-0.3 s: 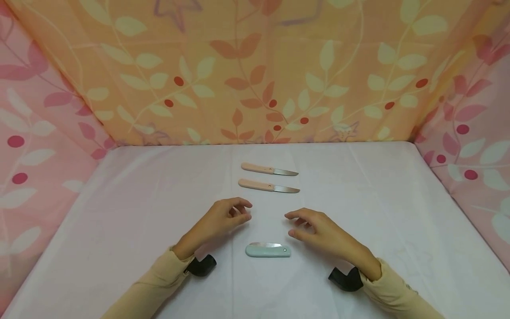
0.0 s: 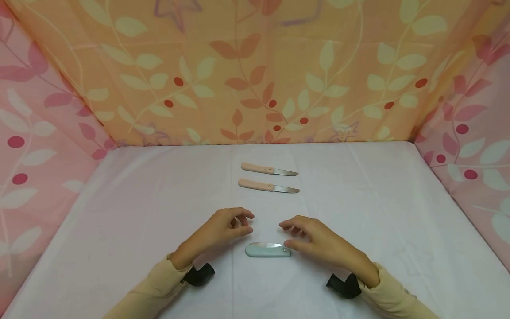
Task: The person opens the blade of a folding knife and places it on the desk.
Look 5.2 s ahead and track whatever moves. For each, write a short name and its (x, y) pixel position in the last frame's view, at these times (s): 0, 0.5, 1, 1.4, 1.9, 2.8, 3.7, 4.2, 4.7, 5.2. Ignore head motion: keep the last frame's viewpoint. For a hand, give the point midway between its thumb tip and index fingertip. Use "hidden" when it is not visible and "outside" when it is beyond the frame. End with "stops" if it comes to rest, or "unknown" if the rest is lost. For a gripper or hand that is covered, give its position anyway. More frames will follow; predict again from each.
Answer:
light blue folding knife: (269, 251) (269, 251) (269, 251) (269, 248) (269, 234) (271, 231) (276, 240) stops
left hand: (251, 227) (252, 248) (252, 252) (254, 250) (257, 235) (259, 228) (264, 236) stops
right hand: (281, 238) (277, 248) (276, 255) (278, 252) (280, 241) (276, 235) (273, 232) (278, 228) (281, 222) (277, 224)

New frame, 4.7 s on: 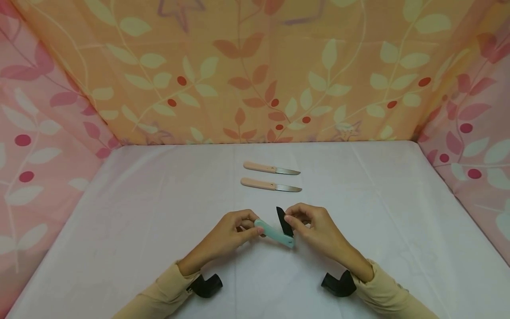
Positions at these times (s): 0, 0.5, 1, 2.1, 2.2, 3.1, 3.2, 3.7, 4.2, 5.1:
light blue folding knife: (277, 235) (276, 237) (279, 248) (270, 231) (269, 228) (264, 213) (264, 211) (264, 211) (262, 211) (264, 204)
left hand: (262, 231) (264, 234) (269, 244) (257, 228) (256, 226) (247, 209) (246, 208) (245, 207) (243, 207) (241, 197)
right hand: (283, 220) (279, 222) (278, 230) (291, 218) (293, 216) (299, 217) (299, 219) (298, 220) (296, 219) (298, 210)

